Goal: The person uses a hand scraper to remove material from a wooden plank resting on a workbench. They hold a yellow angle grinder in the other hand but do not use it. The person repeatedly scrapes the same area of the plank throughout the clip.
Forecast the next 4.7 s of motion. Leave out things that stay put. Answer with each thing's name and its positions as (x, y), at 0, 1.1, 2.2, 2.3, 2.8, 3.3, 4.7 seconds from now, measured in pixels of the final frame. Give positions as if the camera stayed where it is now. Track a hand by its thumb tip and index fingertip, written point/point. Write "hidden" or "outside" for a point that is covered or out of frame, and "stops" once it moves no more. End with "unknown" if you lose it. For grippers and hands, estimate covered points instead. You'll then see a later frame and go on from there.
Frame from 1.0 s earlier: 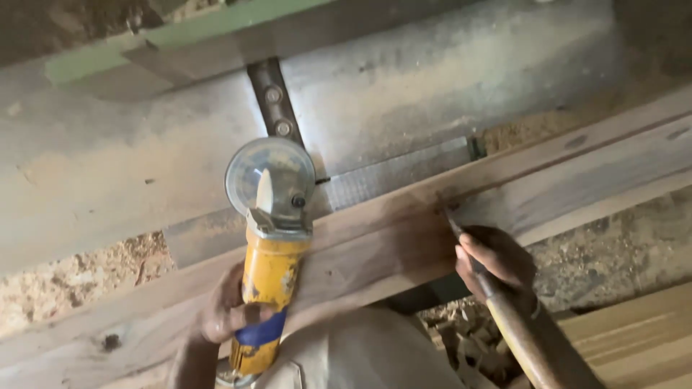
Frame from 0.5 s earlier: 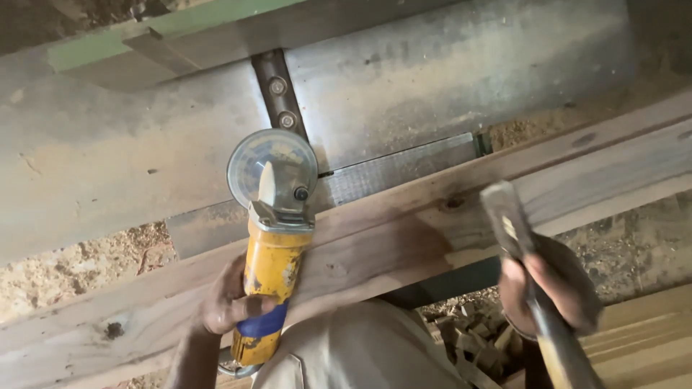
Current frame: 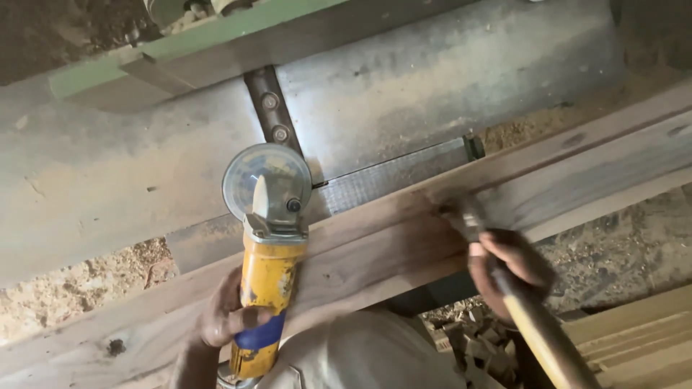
wide metal scraper with wooden handle: (512, 296) (596, 318) (580, 321) (569, 325) (553, 332) (533, 315) (571, 321)
yellow angle grinder: (271, 257) (263, 258) (272, 259) (281, 263) (303, 275) stops
left hand: (264, 315)/(272, 265) (254, 317)/(264, 273) (266, 315)/(274, 268) (275, 319)/(284, 272) (294, 330)/(306, 276) (295, 328)/(307, 278) (287, 326)/(301, 281)
right hand: (551, 268)/(514, 258) (516, 261)/(520, 254) (567, 267)/(551, 253) (563, 270)/(546, 255) (551, 300)/(550, 280) (523, 282)/(539, 260) (536, 279)/(537, 265)

